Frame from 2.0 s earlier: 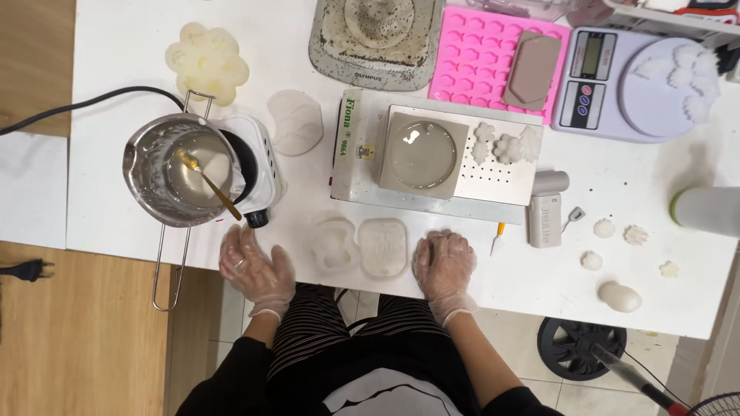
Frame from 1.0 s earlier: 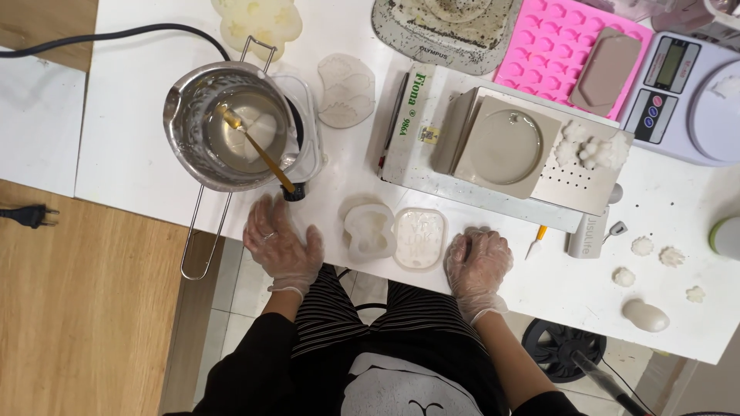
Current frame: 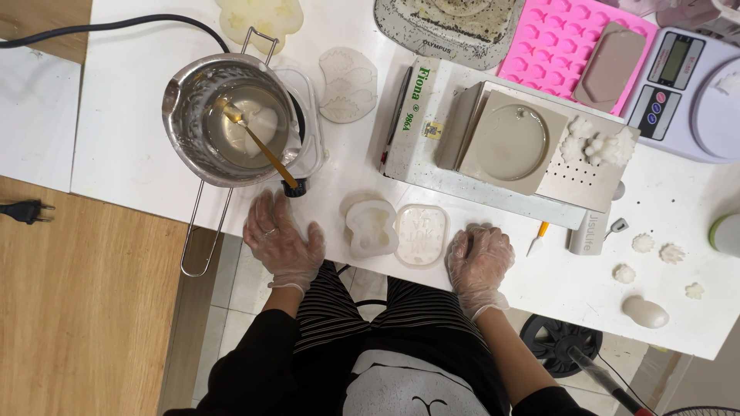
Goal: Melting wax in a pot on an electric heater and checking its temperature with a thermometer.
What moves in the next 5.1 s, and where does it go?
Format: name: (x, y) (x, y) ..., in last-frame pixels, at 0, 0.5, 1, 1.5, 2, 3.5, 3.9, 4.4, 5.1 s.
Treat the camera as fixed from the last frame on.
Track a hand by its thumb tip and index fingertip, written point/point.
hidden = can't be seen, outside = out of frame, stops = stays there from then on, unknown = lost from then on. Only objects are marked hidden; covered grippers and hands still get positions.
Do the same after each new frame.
left hand: (315, 221)/(280, 191) (316, 221)/(280, 191) (317, 222)/(282, 191) (318, 222)/(284, 192) (318, 223)/(283, 193) (480, 125)/(465, 132) (480, 136)/(465, 144) (483, 126)/(472, 128) (476, 119)/(465, 122)

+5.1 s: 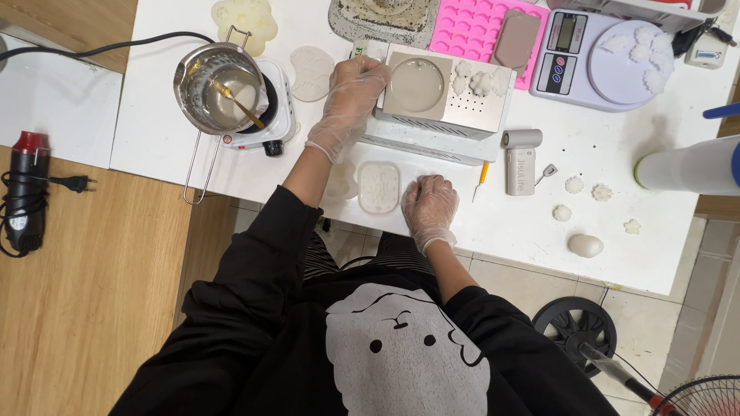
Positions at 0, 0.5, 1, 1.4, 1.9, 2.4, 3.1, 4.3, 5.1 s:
left hand: (387, 69)/(384, 77) (387, 67)/(385, 77) (386, 71)/(385, 79) (388, 68)/(386, 78) (345, 132)/(349, 146) (235, 223)/(250, 229) (225, 230)/(241, 232) (246, 215)/(259, 218) (253, 217)/(266, 220)
right hand: (413, 187)/(419, 183) (413, 187)/(419, 182) (414, 185)/(419, 180) (414, 184)/(420, 179) (415, 180)/(421, 177) (510, 195)/(465, 145) (473, 161)/(453, 122) (468, 190)/(444, 147) (453, 167)/(448, 131)

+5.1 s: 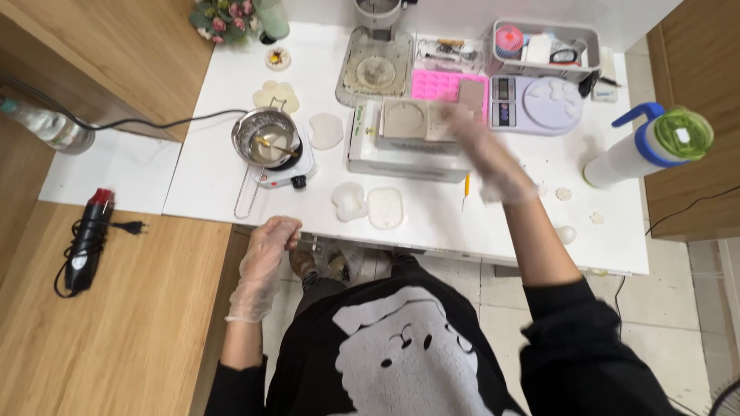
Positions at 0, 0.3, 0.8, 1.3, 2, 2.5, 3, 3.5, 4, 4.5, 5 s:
gold spoon: (276, 148) (276, 148) (276, 148) (276, 148) (276, 148) (276, 148) (277, 141) (282, 137) (275, 118) (280, 118) (282, 133)
left hand: (293, 224)/(302, 229) (299, 226)/(308, 230) (305, 225)/(315, 232) (306, 225)/(314, 232) (304, 230)/(313, 236) (299, 211)/(306, 220) (274, 223)/(282, 229) (265, 214)/(268, 212) (306, 183)/(311, 185) (313, 183)/(326, 185) (291, 200)/(304, 204)
right hand: (430, 151)/(425, 145) (458, 160)/(424, 155) (429, 143)/(424, 132) (449, 116)/(454, 104) (446, 138)/(410, 132) (340, 184)/(344, 192) (301, 147)/(311, 167) (300, 134)/(309, 139) (306, 119)/(316, 132) (312, 121)/(324, 135) (302, 131)/(310, 140)

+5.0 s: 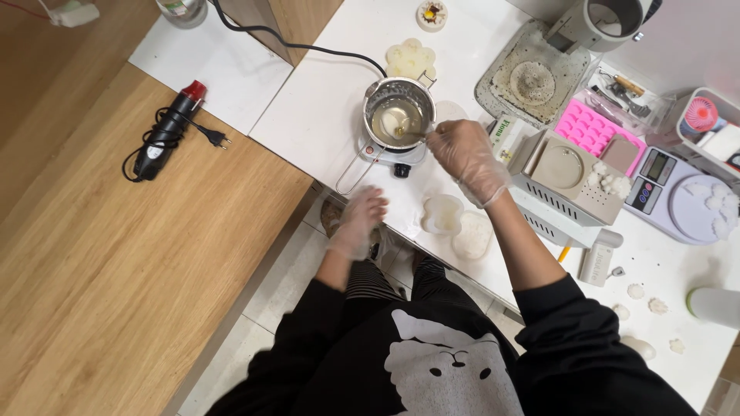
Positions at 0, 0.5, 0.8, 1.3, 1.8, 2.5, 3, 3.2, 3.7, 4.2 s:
gold spoon: (416, 134) (415, 123) (409, 124) (398, 128) (401, 133) (409, 121) (415, 127) (416, 125) (418, 114) (418, 134)
left hand: (373, 186)/(383, 192) (265, 218)/(240, 205) stops
right hand: (432, 132)/(433, 142) (431, 124)/(435, 129) (423, 126)/(431, 133) (417, 128)/(424, 135) (418, 130)/(426, 138) (428, 119)/(433, 128) (434, 124)/(434, 143) (435, 124)/(437, 143) (444, 118)/(447, 137) (439, 134)/(441, 144)

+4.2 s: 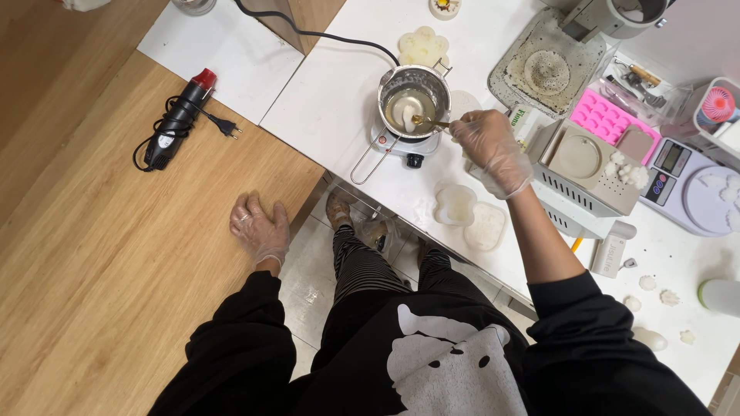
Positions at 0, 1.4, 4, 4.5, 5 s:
red digital thermometer: hidden hidden (721, 155) outside outside
red probe cover: hidden hidden (677, 134) (692, 136) outside
left hand: (280, 205)/(255, 193) (358, 194)/(347, 187) unknown
right hand: (456, 122)/(457, 133) (464, 102)/(471, 120) outside outside outside

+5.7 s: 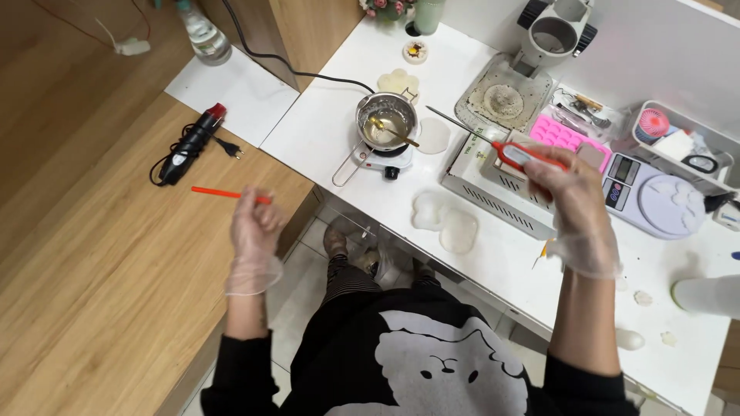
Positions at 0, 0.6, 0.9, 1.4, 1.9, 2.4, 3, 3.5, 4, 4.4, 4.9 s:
red digital thermometer: (526, 159) (455, 96) (458, 89) (468, 96) (439, 100) stops
red probe cover: (231, 194) (254, 209) stops
left hand: (247, 187)/(267, 196) (266, 208)/(272, 218) (267, 207)/(273, 217) stops
right hand: (526, 165)/(524, 157) (458, 91)/(462, 90) (467, 87)/(463, 84) (479, 93)/(476, 87) (446, 94)/(444, 92) (448, 96)/(444, 93) (451, 97)/(447, 95) stops

